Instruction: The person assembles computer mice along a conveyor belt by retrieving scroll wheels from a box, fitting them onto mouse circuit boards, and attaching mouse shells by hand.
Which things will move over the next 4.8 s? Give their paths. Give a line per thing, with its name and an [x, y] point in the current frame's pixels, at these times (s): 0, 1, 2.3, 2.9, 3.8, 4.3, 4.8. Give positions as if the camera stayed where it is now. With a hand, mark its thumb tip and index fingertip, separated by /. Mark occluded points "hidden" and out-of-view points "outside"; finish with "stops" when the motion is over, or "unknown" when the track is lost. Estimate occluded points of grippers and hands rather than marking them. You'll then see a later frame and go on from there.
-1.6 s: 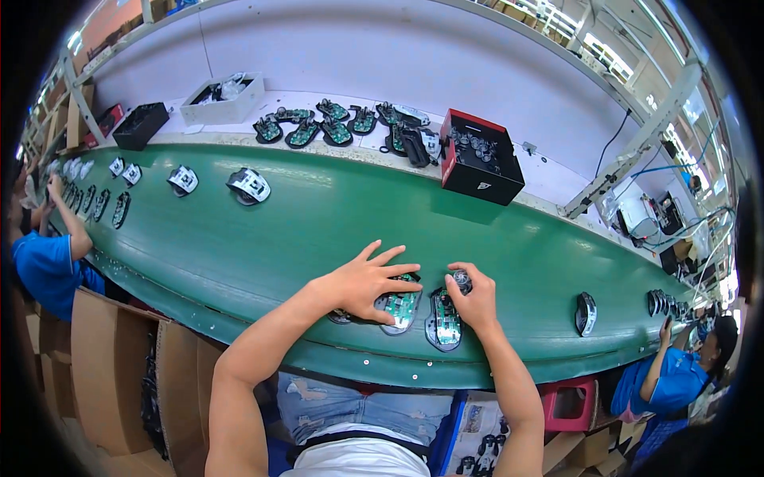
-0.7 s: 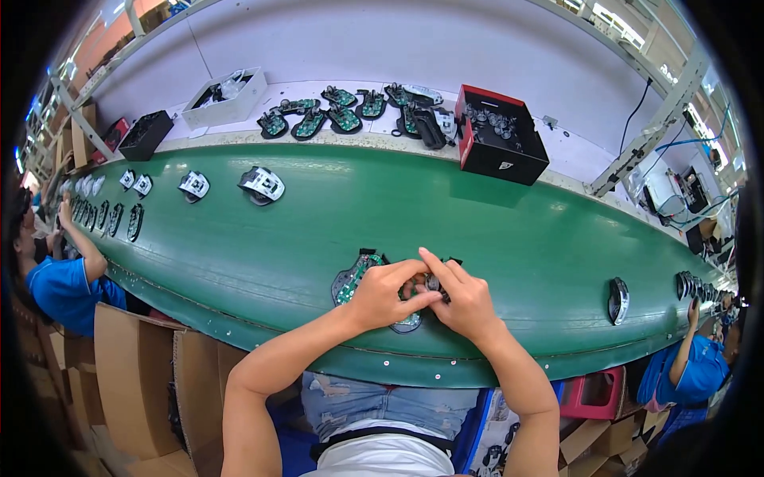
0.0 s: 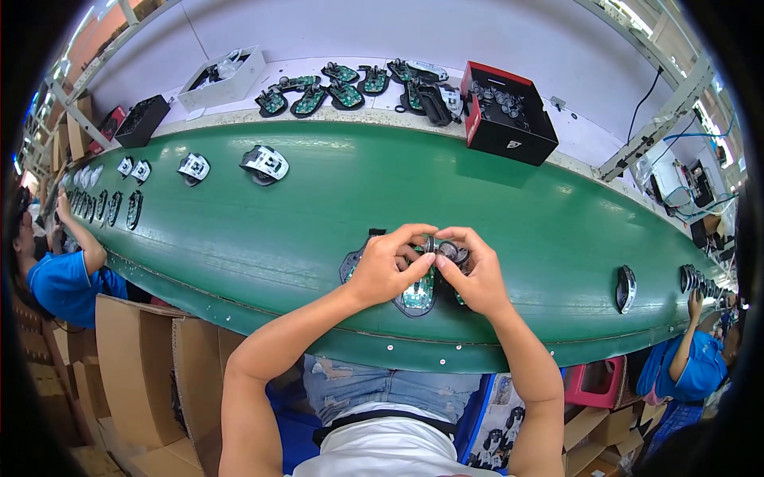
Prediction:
mouse base with green circuit board: [355, 262] [355, 262] [355, 262] [355, 262] [407, 282] [412, 279] [417, 278]
mouse base with green circuit board: [458, 286] [458, 286] [482, 281] [485, 297] stops
handful of scroll wheels: [451, 252] [500, 262] [509, 256] [487, 258] [483, 261] [478, 275] [487, 268]
black scroll wheel: [429, 244] [419, 230] [427, 243] [434, 245] [421, 250] hidden hidden
left hand: [429, 261]/[432, 233] [417, 241]/[423, 215] [424, 255]/[434, 231] [428, 257]/[432, 234] [415, 261]/[424, 244] [420, 256]/[429, 240] [422, 260]/[439, 237]
right hand: [441, 255]/[438, 237] [481, 257]/[481, 237] [489, 256]/[488, 240] [477, 246]/[469, 234] [476, 258]/[471, 248] [469, 252]/[465, 255] [464, 268]/[468, 244]

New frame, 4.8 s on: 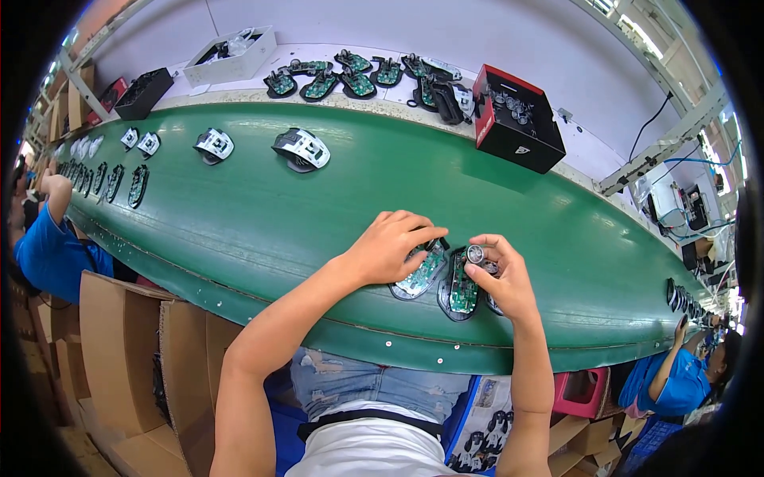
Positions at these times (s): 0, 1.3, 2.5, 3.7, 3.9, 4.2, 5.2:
mouse base with green circuit board: [419, 273] [425, 272] [432, 276] [448, 274] stops
mouse base with green circuit board: [494, 301] [494, 301] [494, 301] [522, 282] [528, 281] stops
black and silver mouse shell: [301, 149] [301, 149] [301, 149] [301, 149] [301, 149] [301, 149] [555, 281]
handful of scroll wheels: [488, 268] [506, 265] [513, 268] [555, 248] [561, 245] [391, 192] [291, 139]
black scroll wheel: [475, 253] [485, 252] [486, 262] [500, 259] stops
left hand: [423, 256]/[443, 235] [429, 256]/[440, 238] [431, 258]/[447, 240] [379, 179]/[366, 163] [323, 144]/[329, 149] [378, 163]/[416, 178] [294, 129]/[295, 128]
right hand: [466, 267]/[472, 243] [483, 260]/[488, 243] [492, 273]/[495, 257] [517, 255]/[537, 253] [551, 225]/[548, 226] [370, 183]/[371, 177] [557, 280]/[562, 261]

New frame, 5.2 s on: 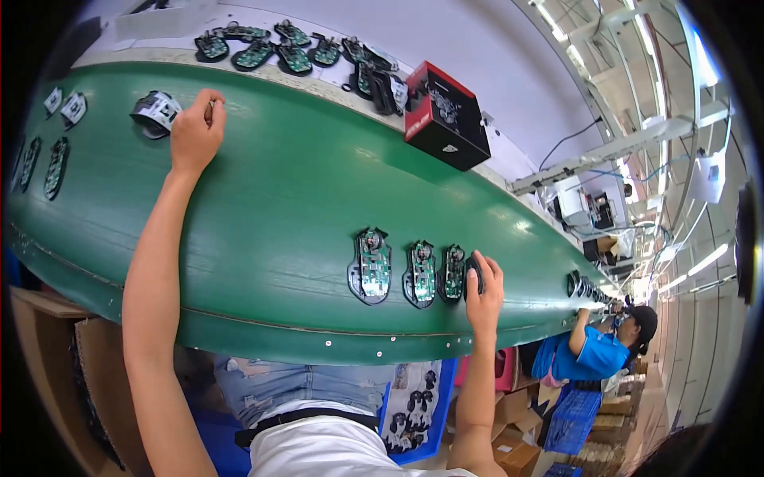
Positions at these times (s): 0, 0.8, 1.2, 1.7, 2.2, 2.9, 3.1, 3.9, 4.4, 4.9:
black and silver mouse shell: [474, 273] [456, 264] [472, 272] stops
black and silver mouse shell: [155, 113] [155, 113] [155, 113] [155, 113] [166, 113] [294, 196] [300, 186] [443, 266] [441, 275] [450, 286]
left hand: [216, 99]/[216, 98] [223, 105]/[222, 104] [227, 106]/[227, 106] [211, 104]/[212, 106] [147, 93]/[124, 97] [283, 133]/[272, 149] [259, 128]/[257, 149] [268, 143]/[260, 165] [272, 152]/[261, 174] [274, 155]/[264, 177]
right hand: [474, 272]/[479, 254] [458, 264]/[462, 245] [478, 252]/[470, 239] [487, 242]/[481, 230] [482, 224]/[475, 212] [375, 230]/[388, 195] [272, 205]/[293, 165] [433, 272]/[442, 249] [436, 279]/[445, 256] [455, 259]/[453, 242]

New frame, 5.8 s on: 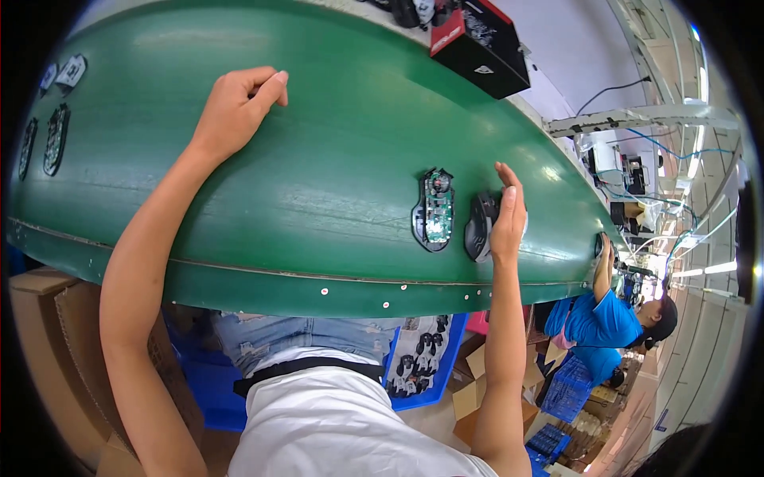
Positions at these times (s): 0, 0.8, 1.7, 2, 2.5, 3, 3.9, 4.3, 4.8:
black and silver mouse shell: [481, 227] [481, 227] [483, 188] [497, 209] [515, 234] stops
black and silver mouse shell: [70, 72] [70, 72] [109, 48] [210, 33] [288, 43] [310, 121] [460, 207] [475, 216] [475, 216]
left hand: [283, 76]/[270, 104] [166, 33]/[160, 40] [119, 52]/[96, 54] [215, 50]/[184, 33] [231, 23]/[290, 52] [337, 115]/[349, 142] [352, 169]/[331, 181] [353, 176]/[335, 186] [358, 184]/[337, 195]
right hand: [509, 188]/[502, 168] [482, 186]/[482, 169] [458, 185]/[467, 168] [479, 192]/[490, 179] [311, 68]/[349, 37] [323, 180]/[357, 64] [456, 219]/[479, 194] [477, 205]/[489, 174] [470, 197]/[464, 178]

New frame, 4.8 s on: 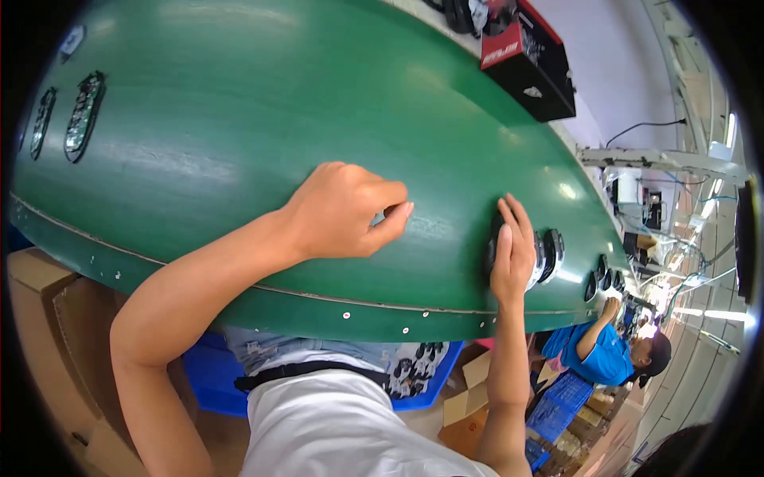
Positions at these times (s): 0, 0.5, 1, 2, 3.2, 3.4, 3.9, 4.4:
mouse base with green circuit board: [84, 116] [84, 116] [84, 116] [84, 116] [428, 273] [430, 263] [481, 225] [469, 217]
mouse base with green circuit board: [43, 122] [43, 122] [43, 122] [43, 122] [332, 239] [326, 191] [368, 175] [418, 189]
handful of scroll wheels: hidden hidden hidden [372, 187] [458, 137] [463, 139] [476, 185] [462, 177]
black scroll wheel: hidden hidden hidden hidden hidden hidden [472, 148] [443, 158]
left hand: [403, 204]/[376, 213] [425, 189]/[400, 195] [414, 150]/[408, 161] [163, 11]/outside [391, 204]/[393, 134] [387, 235]/[418, 170] [428, 182]/[439, 129] [415, 203]/[434, 135]
right hand: [509, 227]/[505, 204] [538, 221]/[533, 197] [433, 216]/[450, 169] [361, 187]/[368, 169] [446, 145]/[452, 131] [452, 141]/[462, 127] [480, 146]/[466, 135] [438, 176]/[448, 144]

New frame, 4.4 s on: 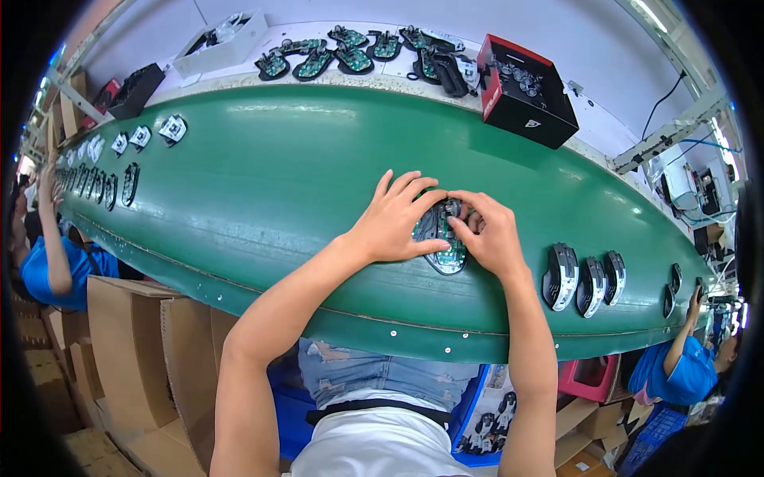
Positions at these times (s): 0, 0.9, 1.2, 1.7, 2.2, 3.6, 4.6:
mouse base with green circuit board: [445, 237] [458, 251] [458, 251] [458, 251] [469, 245] [474, 230] [467, 229]
mouse base with green circuit board: [418, 229] [422, 231] [422, 231] [422, 231] [433, 231] [430, 229] [436, 241]
black scroll wheel: [452, 207] [440, 205] [443, 209] [479, 205] [473, 213] hidden hidden
left hand: [441, 247]/[443, 192] [440, 216]/[432, 211] [437, 220]/[432, 215] [442, 227]/[452, 196] [446, 251]/[463, 231] [447, 236]/[441, 221] [433, 279]/[441, 193]
right hand: [454, 222]/[453, 196] [446, 221]/[450, 199] [445, 224]/[452, 202] [480, 218]/[484, 195] [479, 224]/[481, 204] [455, 220]/[447, 211] [453, 220]/[460, 206]

